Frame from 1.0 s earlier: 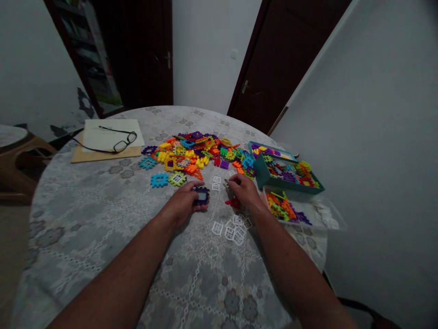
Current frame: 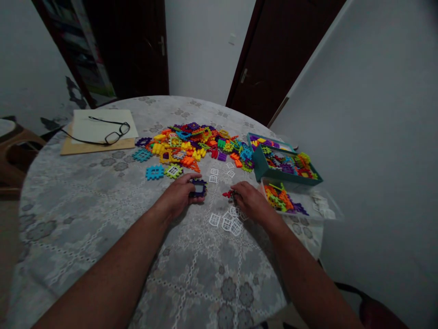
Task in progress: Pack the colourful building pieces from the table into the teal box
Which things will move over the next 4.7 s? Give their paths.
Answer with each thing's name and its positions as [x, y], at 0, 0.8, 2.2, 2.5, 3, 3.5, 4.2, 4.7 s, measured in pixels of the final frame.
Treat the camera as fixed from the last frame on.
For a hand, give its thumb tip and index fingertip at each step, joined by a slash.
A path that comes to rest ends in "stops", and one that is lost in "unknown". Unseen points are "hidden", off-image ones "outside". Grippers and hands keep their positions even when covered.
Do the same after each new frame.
small red building piece: [229, 194] [231, 193] [230, 194] [245, 181] [276, 190] hidden hidden hidden
right hand: [237, 195]/[229, 191] [236, 201]/[233, 196] [237, 201]/[233, 199] [251, 191]/[249, 189] [280, 193]/[277, 188] [261, 191]/[256, 190] [221, 181]/[217, 179] [206, 188]/[204, 182]

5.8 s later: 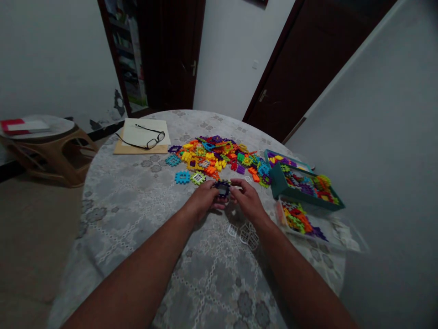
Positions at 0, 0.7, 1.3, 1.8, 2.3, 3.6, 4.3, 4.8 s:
dark purple square building pieces: [222, 189] [269, 175] [324, 167] [316, 174] [322, 177] hidden hidden hidden
light blue square building piece: [182, 177] [182, 177] [182, 177] [182, 177] [182, 177] hidden [220, 199] [226, 200]
lime green square piece with white window: [198, 179] [198, 179] [198, 179] [198, 179] [198, 179] [205, 179] [226, 199] [235, 202]
left hand: [225, 193]/[225, 187] [231, 197]/[227, 193] [231, 197]/[227, 194] [232, 197]/[227, 194] [233, 197]/[229, 194] [200, 185]/[197, 175] [219, 205]/[219, 197] [223, 206]/[231, 191]
right hand: [230, 187]/[229, 181] [267, 177]/[268, 173] [319, 169]/[326, 167] [310, 173]/[315, 172] [321, 174]/[320, 171] [252, 233]/[248, 221] [254, 220]/[249, 220] [254, 218]/[249, 218]

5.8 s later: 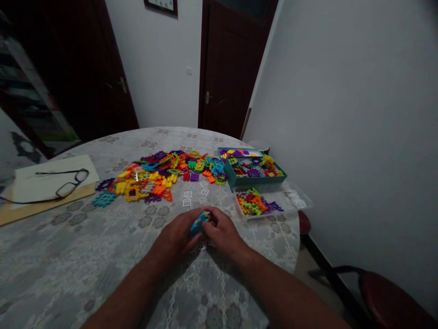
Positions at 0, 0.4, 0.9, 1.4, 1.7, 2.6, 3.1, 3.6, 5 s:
light blue square building piece: [198, 223] [242, 179] [268, 167] [267, 173] stops
stack of white window pieces: [191, 247] [191, 247] [191, 247] [191, 247] [191, 247] [187, 224] [183, 224] [188, 220] [186, 217]
white window piece: hidden hidden hidden hidden [213, 230] [196, 223] [194, 222] [196, 220] [191, 220]
left hand: [199, 234]/[205, 212] [189, 222]/[189, 209] [186, 219]/[186, 210] [191, 229]/[192, 218] [196, 255]/[202, 230] [186, 230]/[183, 222] [184, 230]/[183, 222] [185, 224]/[188, 219] [185, 217]/[191, 212]
right hand: [201, 224]/[198, 210] [246, 182]/[248, 170] [272, 170]/[270, 162] [276, 168]/[275, 163] [240, 210]/[236, 207] [199, 226]/[197, 221] [198, 223]/[197, 225] [197, 220]/[195, 224] [195, 220]/[195, 223]

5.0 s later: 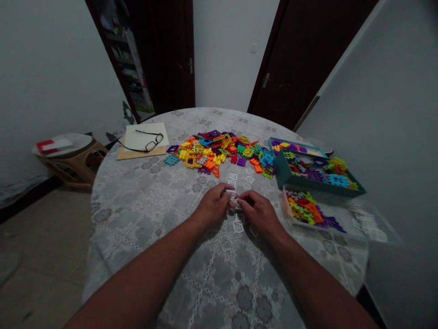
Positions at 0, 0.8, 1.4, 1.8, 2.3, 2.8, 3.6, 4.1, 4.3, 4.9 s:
stack of white window pieces: [231, 195] [232, 200] [228, 196] [229, 198] [231, 203] [229, 197] [232, 200] [231, 199] [225, 194] [230, 196]
white window piece: [254, 230] [254, 230] [254, 230] [254, 230] [254, 229] [255, 228] [239, 202] hidden hidden hidden
white window piece: [238, 227] [238, 227] [238, 227] [238, 227] [238, 227] [238, 227] [238, 227] [238, 227] [239, 227] [243, 202]
left hand: [231, 194]/[236, 192] [232, 203]/[239, 193] [227, 202]/[232, 190] [229, 205]/[234, 192] [237, 212]/[245, 205] [230, 204]/[234, 191] [234, 209]/[238, 194] [231, 203]/[237, 192] [228, 198]/[232, 187] [230, 203]/[233, 189]
right hand: [239, 200]/[238, 203] [237, 198]/[237, 199] [249, 215]/[250, 212] [247, 207]/[243, 206] [239, 205]/[233, 203] [260, 238]/[254, 227] [239, 202]/[239, 202] [240, 201]/[240, 202] [242, 222]/[241, 215] [240, 209]/[243, 211]

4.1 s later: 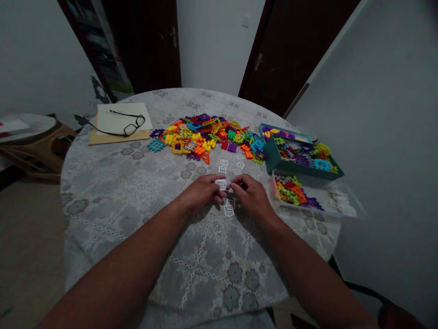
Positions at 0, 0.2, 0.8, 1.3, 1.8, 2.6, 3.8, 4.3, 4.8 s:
white window piece: [229, 211] [229, 211] [234, 187] [229, 185] hidden hidden hidden hidden hidden
white window piece: hidden hidden hidden [231, 204] [231, 204] [229, 191] [228, 187] [226, 185] hidden
left hand: [222, 189]/[227, 178] [218, 184]/[222, 173] [220, 188]/[223, 175] [222, 190]/[225, 174] [226, 188]/[228, 175] [219, 189]/[223, 176] [218, 190]/[223, 175] [224, 193]/[226, 176] [225, 190]/[222, 171]
right hand: [231, 187]/[231, 188] [232, 207]/[232, 200] [231, 194]/[233, 196] [230, 181]/[232, 186] [227, 183]/[229, 189] [232, 196]/[233, 197] [232, 191]/[233, 188] [229, 183]/[231, 184] [226, 185]/[226, 180]

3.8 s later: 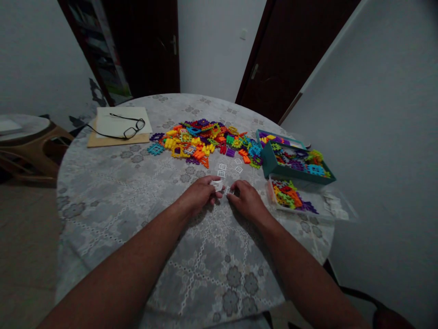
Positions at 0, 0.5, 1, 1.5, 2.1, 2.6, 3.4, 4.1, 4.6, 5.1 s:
stack of white window pieces: [217, 186] [220, 187] [222, 186] [220, 190] [342, 193] [336, 204] [336, 204] [322, 199] hidden hidden
left hand: [218, 193]/[222, 179] [223, 197]/[225, 180] [224, 194]/[221, 175] [228, 201]/[229, 180] [232, 195]/[229, 188] [232, 194]/[229, 188] [212, 180]/[213, 175] [217, 182]/[214, 181] stops
right hand: [231, 195]/[232, 192] [228, 186]/[230, 188] [225, 189]/[225, 184] [222, 196]/[217, 187] [341, 196]/[341, 194] [353, 203]/[347, 199] [270, 202]/[259, 197] [321, 202]/[315, 198] [325, 204]/[322, 205] [327, 207]/[325, 206]

